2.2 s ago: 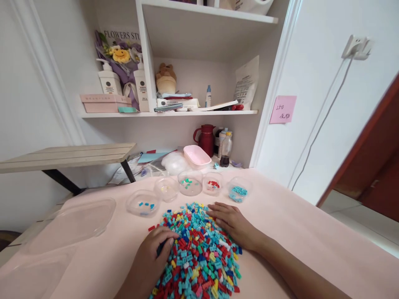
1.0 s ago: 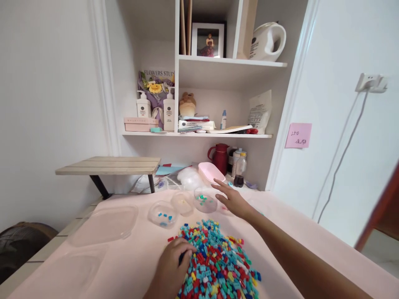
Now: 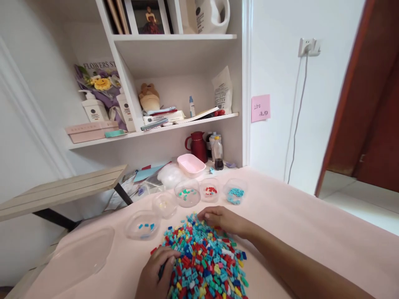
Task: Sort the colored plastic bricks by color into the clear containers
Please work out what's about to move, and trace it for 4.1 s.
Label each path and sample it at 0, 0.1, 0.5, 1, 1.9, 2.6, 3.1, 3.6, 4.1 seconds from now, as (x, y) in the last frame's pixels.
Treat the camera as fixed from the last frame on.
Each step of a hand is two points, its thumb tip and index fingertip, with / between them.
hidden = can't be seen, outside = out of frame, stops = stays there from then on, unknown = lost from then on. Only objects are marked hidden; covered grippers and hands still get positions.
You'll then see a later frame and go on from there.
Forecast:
small light blue brick: hidden hidden hidden (213, 222) (233, 184) hidden hidden hidden hidden
left hand: (176, 257)/(180, 257) (176, 258)/(180, 257) (176, 258)/(180, 259) (176, 258)/(181, 258) (176, 259)/(182, 258) (174, 258)/(182, 259) (173, 261)/(183, 262) (178, 267)/(187, 264) (178, 267)/(188, 264)
right hand: (205, 215)/(198, 219) (210, 210)/(204, 215) (213, 223)/(208, 218) (216, 231)/(213, 228) (236, 186)/(236, 188) (240, 177)/(236, 174) (186, 188)/(188, 186) (185, 194)/(185, 189) (192, 198)/(191, 197)

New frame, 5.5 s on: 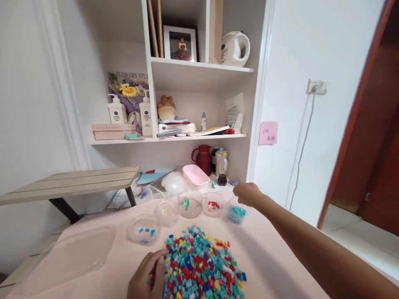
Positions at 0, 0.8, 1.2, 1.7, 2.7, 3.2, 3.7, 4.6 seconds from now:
pile of mixed colored bricks: (201, 265) (201, 272) (202, 281) (208, 277) stops
small light blue brick: hidden hidden hidden hidden hidden hidden (224, 240) (239, 212)
right hand: (240, 201)/(236, 200) (190, 233)/(184, 230) (212, 267)/(198, 271) (225, 227)/(219, 227) (224, 227)/(225, 231) (232, 222)/(228, 228) (228, 243)/(223, 244) (245, 212)/(239, 209)

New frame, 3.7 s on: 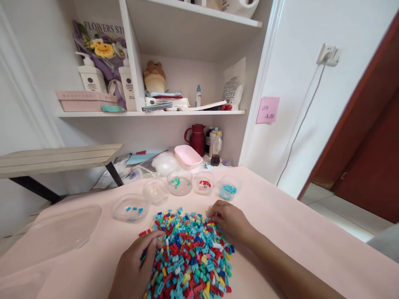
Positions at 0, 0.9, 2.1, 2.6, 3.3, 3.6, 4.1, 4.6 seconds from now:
small light blue brick: (211, 216) (228, 190) hidden hidden hidden hidden hidden hidden
right hand: (214, 219)/(209, 220) (234, 190)/(228, 187) (213, 214)/(208, 216) (244, 184)/(239, 180) (218, 219)/(211, 220) (219, 229)/(212, 229) (221, 210)/(216, 211) (245, 181)/(243, 175)

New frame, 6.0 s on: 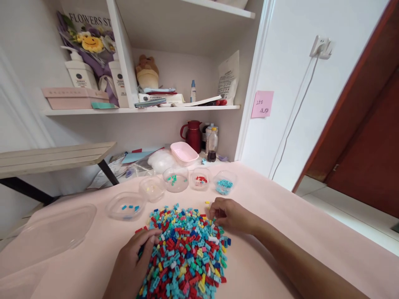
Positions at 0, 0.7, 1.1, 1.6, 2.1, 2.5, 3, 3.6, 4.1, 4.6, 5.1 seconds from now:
small green brick: hidden hidden hidden hidden hidden hidden (213, 217) (206, 194) hidden hidden hidden
right hand: (217, 224)/(213, 221) (193, 177)/(192, 177) (199, 170)/(197, 169) (227, 225)/(223, 221) (224, 229)/(215, 225) (224, 228)/(214, 223) (218, 223)/(212, 219) (207, 195)/(206, 195) (192, 170)/(189, 169) (221, 204)/(215, 203) (225, 211)/(217, 209)

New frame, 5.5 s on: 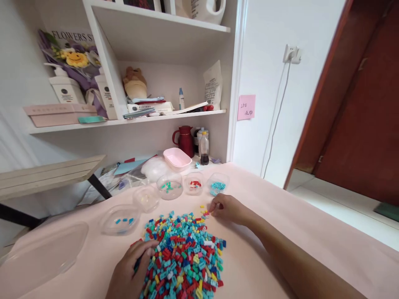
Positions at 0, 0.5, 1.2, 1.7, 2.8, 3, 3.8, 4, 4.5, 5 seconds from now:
right hand: (216, 214)/(212, 214) (209, 210)/(200, 213) (208, 213)/(202, 216) (205, 216)/(204, 217) (201, 199)/(198, 199) (204, 199)/(201, 201) (205, 210)/(196, 208) (203, 212)/(194, 211) (199, 219)/(190, 220) (199, 210)/(196, 214)

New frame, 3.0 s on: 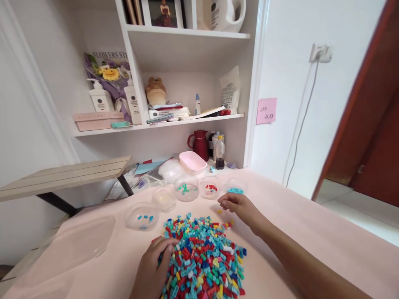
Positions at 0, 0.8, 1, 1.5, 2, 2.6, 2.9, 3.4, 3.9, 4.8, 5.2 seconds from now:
pile of mixed colored bricks: (201, 257) (201, 257) (201, 257) (201, 257) (201, 257) (201, 257) (201, 257) (200, 263) (199, 258) (195, 242) (195, 242)
left hand: (173, 245)/(178, 242) (174, 246)/(179, 243) (174, 246)/(179, 243) (174, 246)/(180, 242) (174, 247)/(179, 243) (172, 245)/(178, 241) (163, 241)/(172, 237) (162, 244)/(167, 227) (172, 242)/(169, 224) (148, 239)/(144, 234) (159, 226)/(147, 214)
right hand: (224, 203)/(220, 204) (223, 213)/(214, 211) (221, 215)/(212, 213) (217, 222)/(208, 222) (217, 213)/(214, 217) (217, 215)/(217, 218) (213, 216)/(207, 213) (203, 224)/(196, 211) (189, 228)/(180, 215) (193, 202)/(188, 207) (184, 205)/(174, 190)

